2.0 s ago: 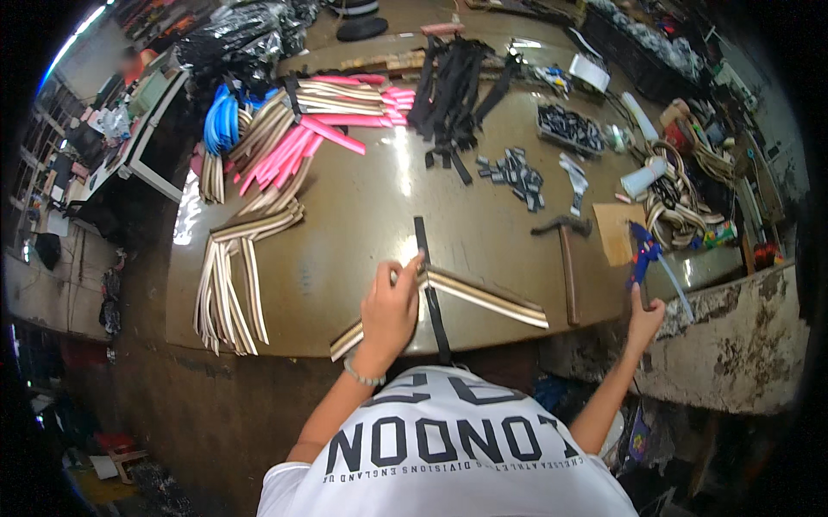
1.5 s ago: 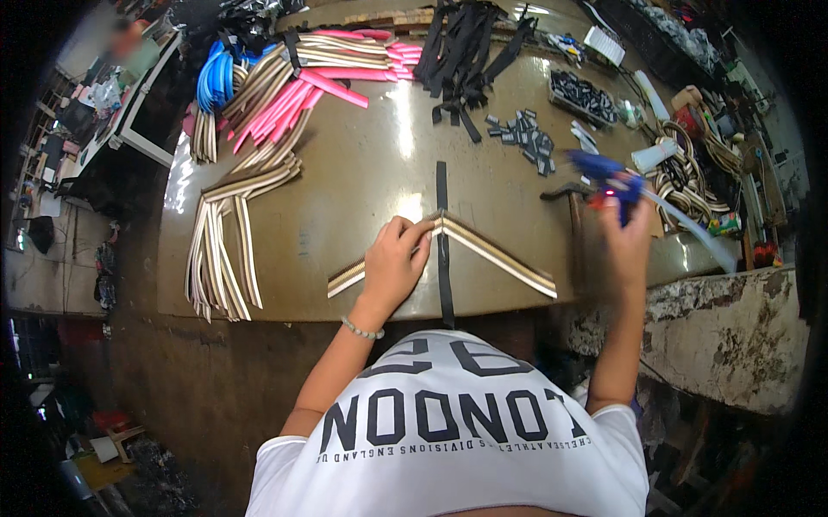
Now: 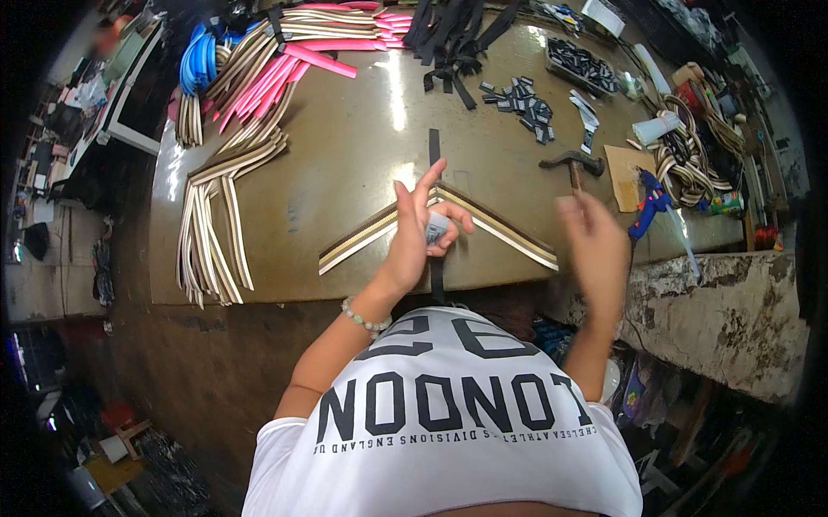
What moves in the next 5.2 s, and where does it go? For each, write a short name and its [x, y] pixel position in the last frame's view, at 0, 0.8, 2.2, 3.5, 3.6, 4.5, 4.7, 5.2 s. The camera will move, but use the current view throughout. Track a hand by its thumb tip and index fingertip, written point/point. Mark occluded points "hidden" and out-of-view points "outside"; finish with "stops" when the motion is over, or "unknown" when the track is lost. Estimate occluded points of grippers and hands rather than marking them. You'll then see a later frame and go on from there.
claw hammer with wooden handle: [577, 185] [577, 185] [577, 185] [577, 185] [577, 185] [577, 185] [577, 185] [601, 181]
black ribbon strip: [436, 207] [436, 207] [436, 207] [436, 207] [443, 213] [433, 184] [430, 138] [427, 154]
small grey fabric label: [437, 229] [465, 231] [445, 226] [442, 194] stops
left hand: [394, 176]/[445, 166] [452, 226]/[453, 215] [428, 233]/[427, 231] [420, 230]/[420, 213] [425, 226]/[423, 211] [433, 200]/[423, 191] [439, 202]/[438, 179] [414, 198]/[419, 175]
right hand: [572, 210]/[579, 215] [465, 226]/[458, 210] [452, 232]/[445, 225] [440, 194]/[455, 206] [439, 194]/[456, 205] [445, 162]/[437, 154] [465, 118]/[466, 101] [603, 184]/[591, 195]

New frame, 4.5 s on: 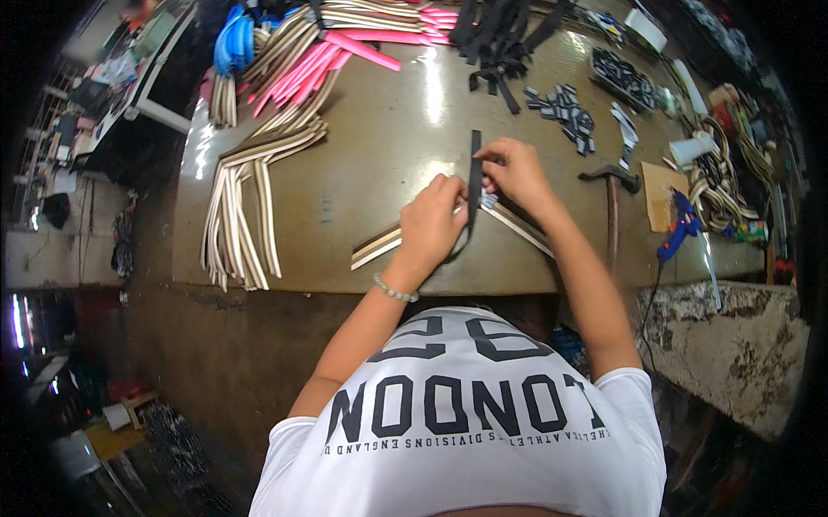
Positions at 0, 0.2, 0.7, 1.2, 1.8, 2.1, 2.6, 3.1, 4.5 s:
claw hammer with wooden handle: [612, 213] [612, 213] [639, 200] [523, 215] [640, 218] [629, 217] [626, 218] [622, 220] [612, 234]
V-shaped brown striped strap: [476, 198] [479, 197] [472, 203] [472, 203] [477, 197] [476, 203] outside [322, 17] hidden
black ribbon strip: [475, 187] [476, 141] [472, 157] [472, 157] [472, 157] [473, 155] outside [316, 5] hidden
small grey fabric label: [488, 199] [488, 199] [488, 199] [488, 199] [488, 199] [488, 202] outside hidden hidden
curly black ribbon strip: hidden hidden hidden hidden hidden hidden hidden [496, 80] [456, 172]
left hand: [471, 202]/[461, 192] [477, 204]/[478, 181] [452, 198]/[459, 176] [430, 195]/[439, 174] [470, 200]/[462, 191] [455, 219]/[447, 199] outside [487, 91]/[474, 79] [381, 234]/[383, 221]
right hand: [485, 164]/[477, 155] [508, 121]/[510, 105] [638, 202]/[625, 212] [497, 220]/[504, 227] [636, 211]/[638, 223] [626, 214]/[634, 231] [623, 213]/[633, 234] [620, 217]/[632, 231] [523, 109]/[524, 116]

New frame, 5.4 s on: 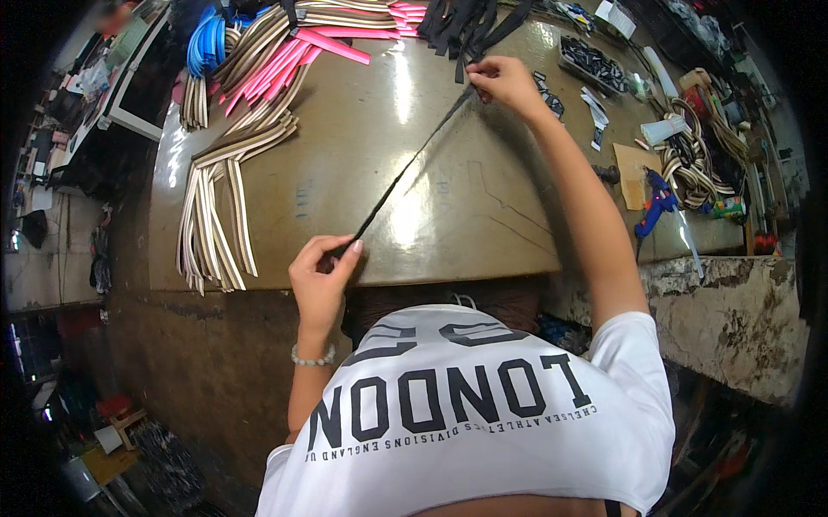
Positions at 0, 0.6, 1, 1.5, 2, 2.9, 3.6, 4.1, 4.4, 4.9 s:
blue hot glue gun: [661, 199] [661, 199] [661, 199] [661, 199] [615, 157] [484, 145] [515, 189] [487, 177] [485, 166] [488, 129]
curly black ribbon strip: [411, 163] [439, 164] [438, 166] [438, 167] [450, 183] [438, 188] [437, 189] hidden hidden hidden
left hand: [361, 250]/[356, 243] [441, 268]/[439, 257] [438, 265]/[434, 201] [437, 265]/[432, 202] [438, 264]/[432, 200] [437, 268]/[438, 204] [439, 275]/[437, 206] unknown
right hand: [468, 76]/[467, 73] [429, 73]/[428, 66] [425, 79]/[427, 71] [651, 232]/[661, 249] [613, 187]/[622, 168] [488, 154]/[489, 130] [513, 213]/[531, 168] [489, 195]/[498, 160] [488, 182]/[498, 148] [502, 147]/[502, 113]

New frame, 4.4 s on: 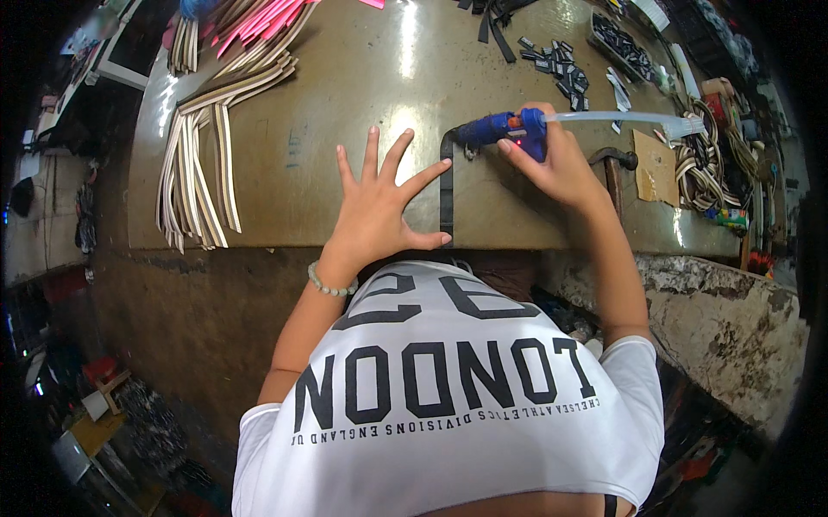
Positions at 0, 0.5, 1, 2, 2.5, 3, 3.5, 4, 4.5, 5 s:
blue hot glue gun: [507, 129] [516, 91] [678, 191] stops
curly black ribbon strip: hidden hidden [452, 153] [515, 148] [461, 148] [449, 162] [450, 156] stops
V-shaped brown striped strap: hidden hidden hidden [172, 110] [444, 181] [449, 131] stops
right hand: [505, 147]/[520, 113] [524, 112]/[530, 77] [667, 194]/[668, 218] [179, 120]/[175, 105] [434, 188]/[429, 170] [452, 134]/[452, 118] [452, 139]/[457, 123] [453, 141]/[456, 122] [451, 143]/[450, 116] [450, 142]/[451, 115]

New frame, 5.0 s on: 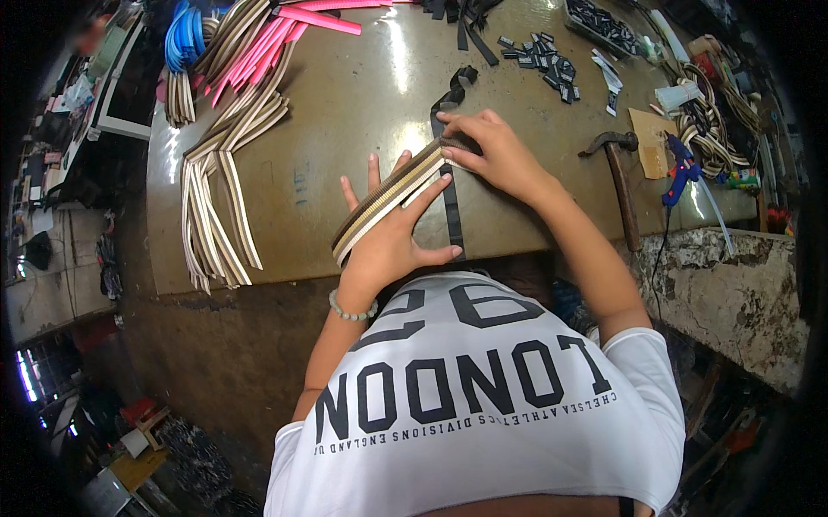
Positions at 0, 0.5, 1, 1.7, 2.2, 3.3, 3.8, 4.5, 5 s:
blue hot glue gun: [682, 167] [682, 167] [681, 160] [502, 119] [517, 181] [688, 182] stops
curly black ribbon strip: [446, 169] [450, 167] [450, 167] [450, 167] [450, 167] [459, 166] [475, 182] [475, 177] [474, 174]
V-shaped brown striped strap: [442, 150] [442, 152] [450, 153] [450, 153] [449, 152] [455, 154] [471, 170] stops
small dark fabric label: hidden hidden hidden hidden hidden [550, 73] [567, 118] [472, 169] [472, 171]
left hand: [452, 253]/[446, 179] [432, 171]/[438, 151] [434, 176]/[443, 151] [437, 170]/[432, 156] [435, 171]/[431, 155] [459, 216]/[436, 155] [468, 231]/[454, 169] [453, 264]/[464, 223] [460, 212]/[446, 202]
right hand: [448, 156]/[445, 128] [460, 149]/[462, 134] [672, 158]/[677, 164] [501, 136]/[518, 102] [523, 186]/[529, 157] [544, 86]/[551, 81] [570, 123]/[568, 110] [479, 173]/[477, 163] [478, 175]/[476, 159]

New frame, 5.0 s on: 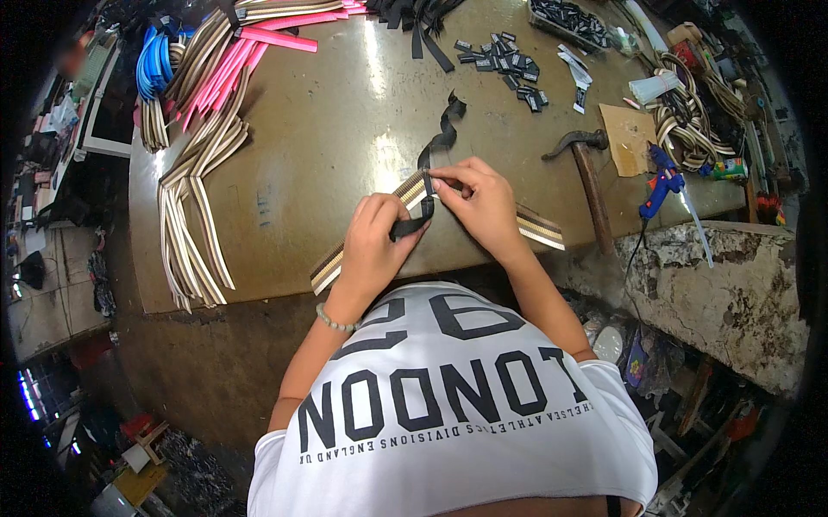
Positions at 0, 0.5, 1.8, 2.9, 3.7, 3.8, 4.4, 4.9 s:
claw hammer with wooden handle: [590, 178] [590, 178] [590, 178] [590, 178] [551, 177] [457, 208] [549, 155] [582, 169]
curly black ribbon strip: [427, 187] [422, 171] [421, 141] [420, 144] [422, 143] [422, 143] [422, 143] [409, 119]
V-shaped brown striped strap: [428, 181] [425, 181] [427, 183] [427, 186] [428, 188] [428, 188] [429, 184] [418, 153]
left hand: [419, 225]/[403, 216] [419, 200]/[409, 190] [426, 195]/[418, 169] [427, 194]/[426, 165] [388, 194]/[389, 176] [376, 195]/[379, 180] [417, 204]/[406, 186] [418, 173]/[436, 194]
right hand: [436, 186]/[434, 170] [435, 186]/[432, 175] [417, 146]/[421, 128] [463, 219]/[444, 189] [540, 198]/[545, 213] [473, 218]/[494, 221] [550, 174]/[563, 169] [415, 156]/[409, 153]

